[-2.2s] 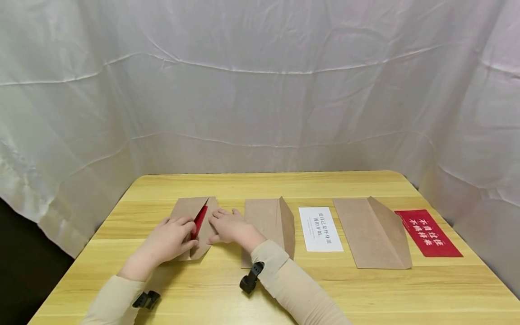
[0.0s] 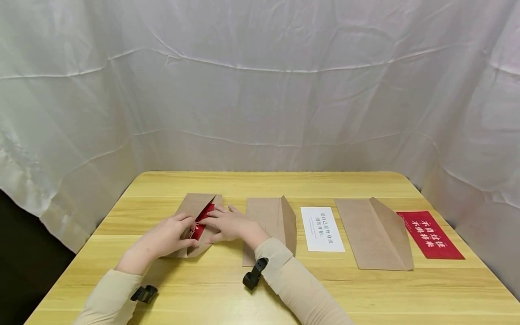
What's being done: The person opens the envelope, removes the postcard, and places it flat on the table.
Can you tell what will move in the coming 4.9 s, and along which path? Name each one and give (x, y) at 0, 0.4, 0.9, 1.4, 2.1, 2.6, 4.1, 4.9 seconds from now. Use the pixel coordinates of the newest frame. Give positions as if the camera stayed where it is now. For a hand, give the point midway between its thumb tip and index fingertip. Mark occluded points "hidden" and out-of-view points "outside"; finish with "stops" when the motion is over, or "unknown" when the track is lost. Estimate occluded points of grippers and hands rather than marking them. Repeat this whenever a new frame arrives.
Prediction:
brown paper envelope: (193, 224) (193, 223) (190, 222) (191, 223) (191, 224) (190, 224) (179, 222) (173, 221)
red postcard with white characters: (200, 222) (202, 222) (206, 222) (206, 223) (208, 225) (210, 225) (215, 227) (221, 231)
left hand: (197, 237) (197, 237) (196, 234) (197, 235) (199, 237) (198, 236) (188, 234) (180, 233)
right hand: (204, 233) (206, 232) (215, 230) (214, 219) (215, 212) (217, 208) (223, 212) (226, 216)

